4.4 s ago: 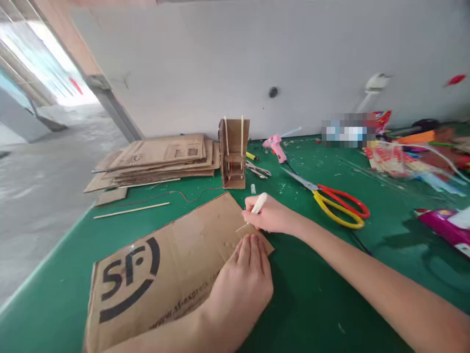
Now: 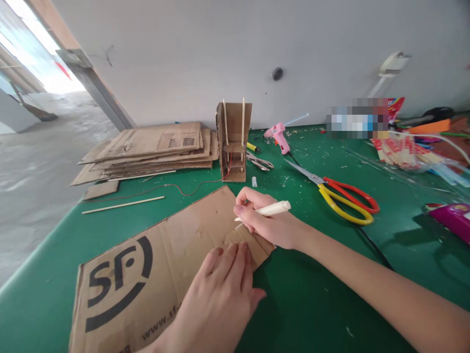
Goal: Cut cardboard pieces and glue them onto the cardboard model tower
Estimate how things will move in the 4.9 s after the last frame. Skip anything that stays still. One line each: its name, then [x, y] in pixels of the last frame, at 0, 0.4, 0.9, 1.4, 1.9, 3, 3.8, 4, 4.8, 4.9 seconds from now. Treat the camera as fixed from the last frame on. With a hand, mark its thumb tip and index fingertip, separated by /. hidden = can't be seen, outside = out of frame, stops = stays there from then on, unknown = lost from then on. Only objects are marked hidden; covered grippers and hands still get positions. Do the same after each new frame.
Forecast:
white marker pen: [266, 210] [237, 214] [240, 212] [237, 214] [252, 208] [248, 222] [248, 225] stops
small rectangular cardboard piece: [256, 247] [256, 250] [256, 249] [256, 248] [254, 245] [279, 273] stops
left hand: [263, 283]/[251, 255] [274, 297]/[257, 255] [276, 302]/[256, 259] [274, 299]/[256, 258] [274, 299]/[256, 258] [280, 321]/[285, 302] [284, 320]/[286, 302] [284, 321]/[286, 300] [284, 327]/[286, 301] [283, 328]/[285, 302]
right hand: [234, 209]/[241, 217] [217, 222]/[232, 229] [223, 217]/[236, 225] [221, 223]/[235, 228] [234, 217]/[247, 220] [226, 227]/[240, 231] [229, 228]/[241, 232] [226, 230]/[240, 233] [228, 232]/[241, 235] [228, 235]/[241, 237]

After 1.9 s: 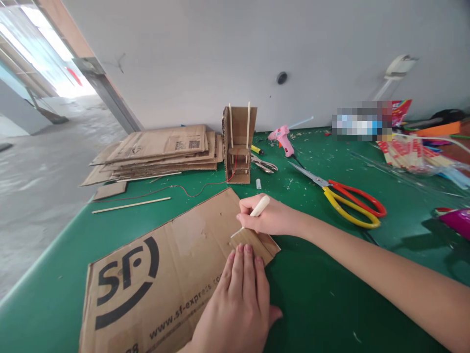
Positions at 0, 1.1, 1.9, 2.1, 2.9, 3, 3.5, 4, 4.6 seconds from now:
white marker pen: [258, 209] [255, 223] [254, 226] [253, 227] [253, 227] [253, 227] [257, 218] [292, 190] [281, 200]
small rectangular cardboard piece: [258, 246] [284, 275] [284, 275] [284, 275] [283, 276] [283, 276] [281, 276] [205, 193] [186, 186]
left hand: [278, 301]/[260, 259] [285, 323]/[290, 305] [289, 322]/[291, 304] [289, 323]/[291, 302] [289, 329]/[291, 303] [288, 330]/[290, 304] [289, 334]/[296, 309] [182, 208]/[201, 192] unknown
right hand: [239, 219]/[252, 222] [231, 228]/[245, 232] [233, 229]/[246, 233] [231, 231]/[244, 234] [232, 233]/[245, 237] [232, 236]/[246, 238] [235, 219]/[249, 225] [254, 187]/[258, 197] [296, 197]/[269, 185]

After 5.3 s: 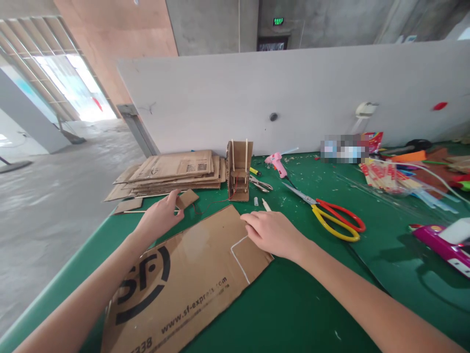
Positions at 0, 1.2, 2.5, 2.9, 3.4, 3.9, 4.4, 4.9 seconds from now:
small rectangular cardboard piece: [187, 199] [262, 252] [262, 252] [261, 250] [264, 239] [269, 222] stops
left hand: [182, 208]/[181, 195] [234, 247]/[242, 230] unknown
right hand: [250, 225]/[244, 223] [275, 251]/[258, 239] [267, 259]/[257, 238] [267, 259]/[256, 238] [266, 251]/[257, 231] [273, 224]/[273, 213] [256, 192]/[252, 180] [287, 201]/[282, 192]

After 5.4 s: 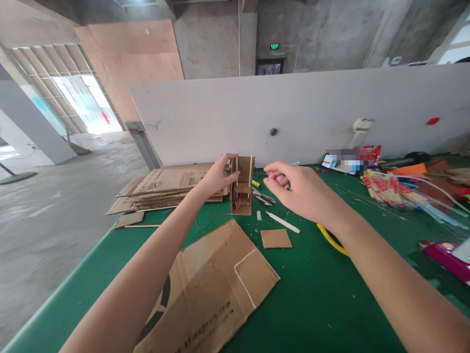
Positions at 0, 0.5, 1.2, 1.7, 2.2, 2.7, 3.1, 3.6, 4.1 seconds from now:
right hand: [267, 179]/[263, 173] [246, 179]/[247, 185] [246, 180]/[248, 185] [247, 179]/[249, 186] [246, 178]/[250, 185] [249, 181]/[249, 185] stops

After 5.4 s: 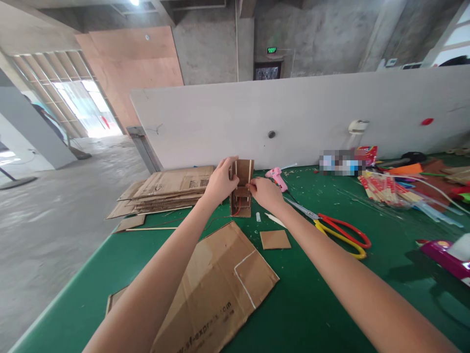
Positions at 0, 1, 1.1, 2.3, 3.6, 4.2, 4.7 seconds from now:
left hand: [232, 176]/[239, 158] [235, 176]/[237, 157] [235, 176]/[237, 156] [240, 180]/[231, 153] [241, 192]/[234, 172] [241, 196]/[230, 169] [238, 201]/[235, 176]
right hand: [248, 185]/[248, 189] [248, 184]/[248, 186] [248, 185]/[248, 186] [248, 175]/[254, 172] [237, 217]/[240, 215] [260, 217]/[261, 222] [259, 222]/[264, 227]

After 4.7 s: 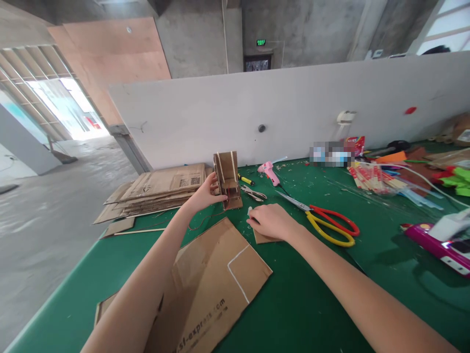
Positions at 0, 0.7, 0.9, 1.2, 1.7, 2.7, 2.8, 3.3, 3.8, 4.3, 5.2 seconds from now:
large SF-printed cardboard sheet: [186, 288] [186, 288] [186, 288] [179, 306] [171, 286] [129, 257] [128, 259] [135, 249] [144, 235] [148, 240] [150, 241]
red and yellow scissors: [318, 218] [318, 218] [318, 218] [318, 218] [314, 214] [316, 216] [316, 216] [293, 228] [277, 248] [267, 243] [266, 244]
left hand: [229, 197]/[224, 172] [216, 206]/[203, 204] [219, 227]/[202, 228] [217, 265]/[206, 237] [203, 228]/[190, 221] [179, 203]/[161, 192] [178, 203]/[161, 192] [170, 188]/[147, 186] [165, 176]/[139, 177] [165, 174]/[147, 169] [164, 174]/[149, 167]
right hand: [250, 218]/[256, 222] [259, 208]/[262, 211] [252, 219]/[258, 221] [256, 225]/[263, 225] [320, 226]/[311, 218] unknown

